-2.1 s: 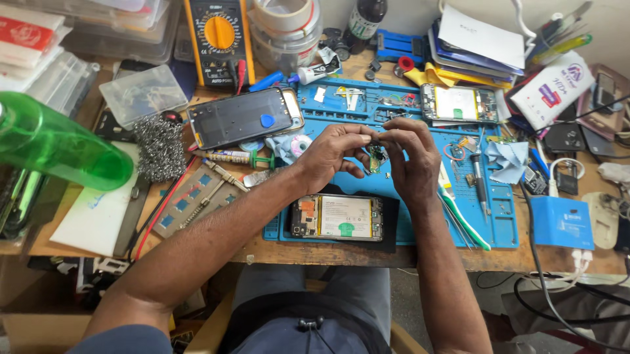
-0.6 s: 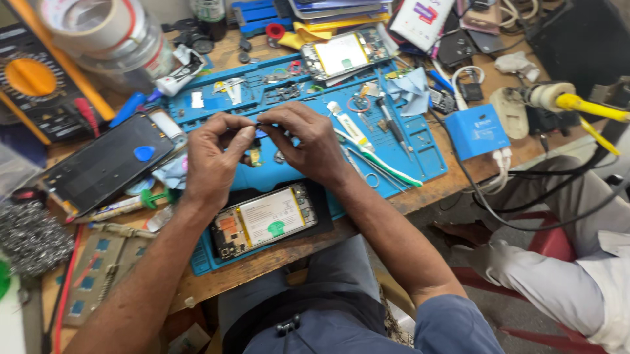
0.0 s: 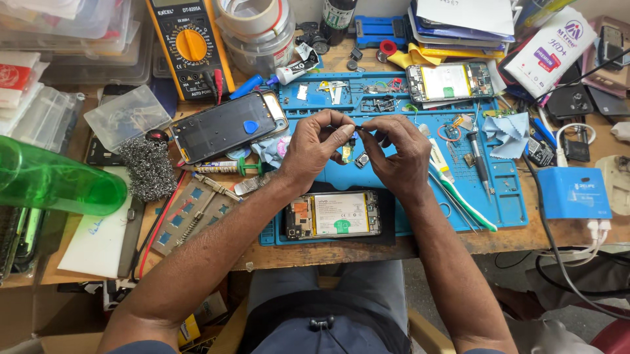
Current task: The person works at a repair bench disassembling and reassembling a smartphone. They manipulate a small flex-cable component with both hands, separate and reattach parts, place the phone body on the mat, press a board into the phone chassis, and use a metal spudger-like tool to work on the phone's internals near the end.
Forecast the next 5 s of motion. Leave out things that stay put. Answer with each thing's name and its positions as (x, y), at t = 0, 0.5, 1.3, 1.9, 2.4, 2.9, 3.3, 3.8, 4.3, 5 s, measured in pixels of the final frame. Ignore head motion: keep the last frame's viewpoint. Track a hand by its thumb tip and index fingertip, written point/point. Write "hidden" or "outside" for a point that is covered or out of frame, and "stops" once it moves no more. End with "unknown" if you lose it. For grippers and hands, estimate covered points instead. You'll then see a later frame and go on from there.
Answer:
small green circuit board: (349, 143) (349, 144) (351, 142) (354, 136) (361, 133) (364, 132) (365, 135) (363, 132) stops
left hand: (351, 128)/(354, 129) (351, 128)/(355, 130) (352, 127)/(357, 131) (356, 130)/(356, 115) (363, 139)/(361, 118) (363, 137)/(365, 114) (363, 138)/(367, 127) (364, 136)/(361, 126) (363, 133)/(359, 112) (361, 131)/(366, 112)
right hand: (361, 132)/(366, 125) (360, 134)/(366, 129) (361, 133)/(367, 128) (371, 129)/(376, 126) (372, 127)/(376, 125) (378, 127)/(380, 127) (381, 126)/(381, 126) (384, 121)/(383, 115) (378, 124)/(378, 115) (376, 120)/(380, 117)

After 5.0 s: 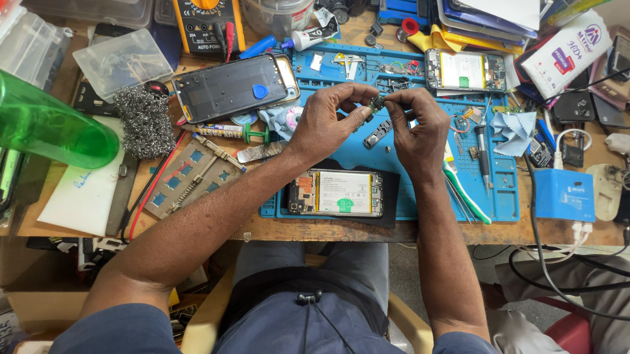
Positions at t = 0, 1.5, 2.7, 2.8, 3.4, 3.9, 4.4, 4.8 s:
small green circuit board: (371, 108) (368, 112) (362, 111) (363, 107) (345, 110) (349, 115) (339, 104) (339, 106)
light blue cleaning cloth: (515, 133) (515, 133) (515, 133) (515, 133) (515, 133) (515, 133) (514, 121) (517, 150)
left hand: (369, 111)/(377, 92) (368, 114)/(375, 93) (367, 116)/(376, 98) (366, 112)/(374, 94) (357, 119)/(364, 98) (352, 126)/(359, 102) (350, 110)/(357, 91) (347, 113)/(355, 94)
right hand: (386, 102)/(390, 99) (387, 105)/(390, 95) (384, 112)/(383, 100) (380, 111)/(380, 99) (364, 113)/(367, 113) (370, 111)/(379, 108) (493, 129)/(501, 130) (506, 168)/(510, 166)

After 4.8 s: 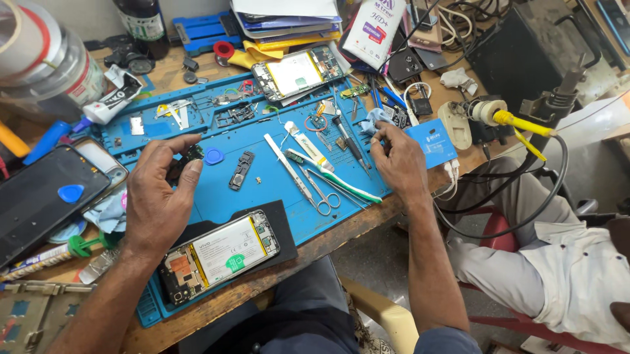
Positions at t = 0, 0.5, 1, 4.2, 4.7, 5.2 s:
small green circuit board: (187, 159) (183, 159) (185, 161) hidden (159, 138) (194, 149)
right hand: (376, 140)/(378, 136) (354, 162)/(354, 161) (341, 163)/(341, 153) (396, 41)/(406, 9) (250, 105)/(251, 99) (241, 124)/(240, 126)

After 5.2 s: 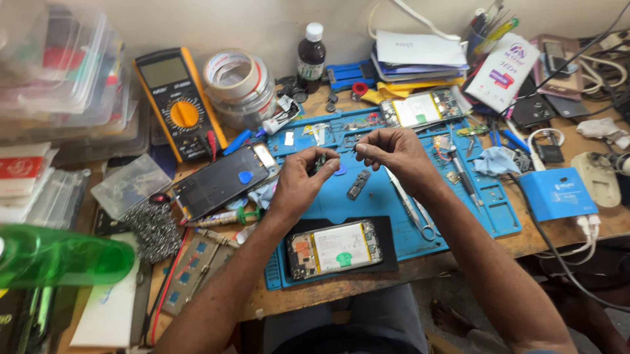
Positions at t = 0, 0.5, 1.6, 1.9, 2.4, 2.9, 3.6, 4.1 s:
small green circuit board: (320, 163) (323, 159) (301, 157) (297, 154) (256, 122) (223, 133) (226, 165) (236, 175)
open phone chassis with white battery: (335, 250) (335, 250) (335, 250) (335, 250) (333, 250) (335, 242) (446, 185) (345, 229)
black foam sheet: (388, 243) (388, 243) (388, 243) (388, 243) (384, 245) (386, 263) (484, 220) (395, 244)
light blue cleaning cloth: (264, 195) (264, 195) (264, 195) (264, 195) (264, 195) (264, 195) (260, 179) (259, 178)
small white and pink wick spool: (283, 191) (283, 191) (283, 191) (283, 191) (283, 191) (283, 191) (273, 168) (273, 171)
left hand: (337, 164)/(338, 159) (326, 156)/(332, 158) (318, 155)/(322, 148) (293, 144)/(303, 131) (265, 113)/(259, 101) (269, 138)/(256, 143) (243, 171)/(236, 170) (244, 193)/(240, 186)
right hand: (361, 148)/(358, 150) (338, 160)/(333, 148) (358, 141)/(356, 137) (388, 121)/(386, 107) (369, 262)/(354, 210) (354, 267)/(340, 208) (457, 187)/(456, 176) (361, 221)/(358, 195)

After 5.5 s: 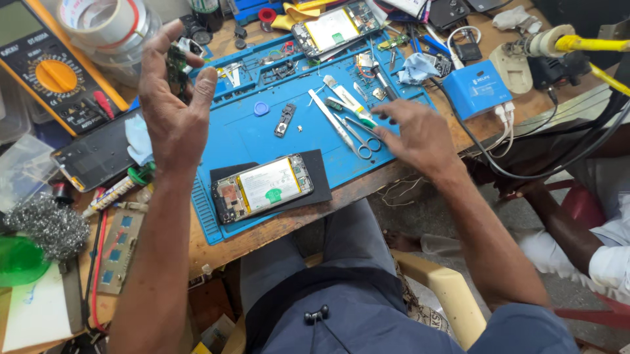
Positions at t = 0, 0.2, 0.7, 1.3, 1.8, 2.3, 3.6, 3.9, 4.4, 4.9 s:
small green circuit board: (177, 69) (183, 83) (186, 88) (198, 87) (225, 92) (212, 92) (244, 94) (248, 98) (262, 109) (259, 107)
green and white toothbrush: (360, 118) (368, 113) (373, 125) (374, 135) stops
metal tweezers: (360, 126) (368, 125) (387, 123) hidden hidden (391, 126) stops
left hand: (212, 78)/(182, 37) (216, 86)/(185, 51) (220, 94)/(188, 62) (211, 95)/(194, 62) (226, 94)/(224, 69) (235, 89)/(222, 78) (245, 104)/(243, 92) (248, 108)/(246, 97) (261, 114)/(261, 95) (257, 114)/(260, 94)
right hand: (373, 133)/(372, 115) (381, 132)/(377, 110) (386, 138)/(383, 116) (375, 114)/(378, 109) (336, 48)/(336, 56) (231, 90)/(239, 86) (256, 90)/(254, 77) (259, 88)/(258, 82) (259, 87)/(255, 77) (267, 91)/(259, 83)

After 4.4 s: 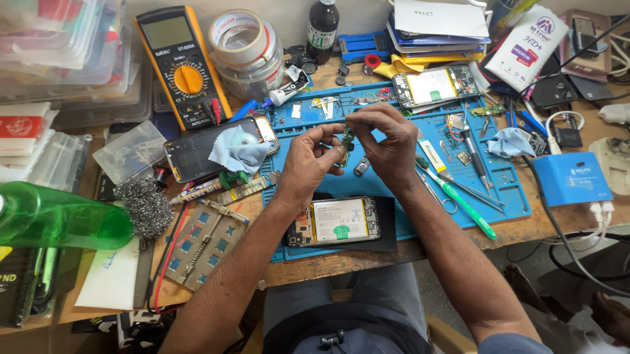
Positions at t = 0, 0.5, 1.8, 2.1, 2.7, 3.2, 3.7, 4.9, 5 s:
small green circuit board: (346, 144) (343, 141) (345, 140) (349, 134) (349, 133) (347, 135) (344, 136) (330, 116) (330, 116)
left hand: (344, 148)/(347, 130) (340, 147)/(346, 128) (341, 142)/(348, 123) (342, 140)/(348, 120) (343, 141)/(344, 120) (343, 142)/(342, 123) (342, 140)/(343, 122) (331, 120)/(320, 114) (332, 122)/(321, 117)
right hand: (350, 124)/(351, 116) (355, 128)/(352, 121) (361, 123)/(359, 115) (362, 123)/(359, 114) (360, 120)/(358, 113) (356, 124)/(355, 125) (353, 125)/(353, 119) (345, 132)/(343, 135) (344, 134)/(342, 137)

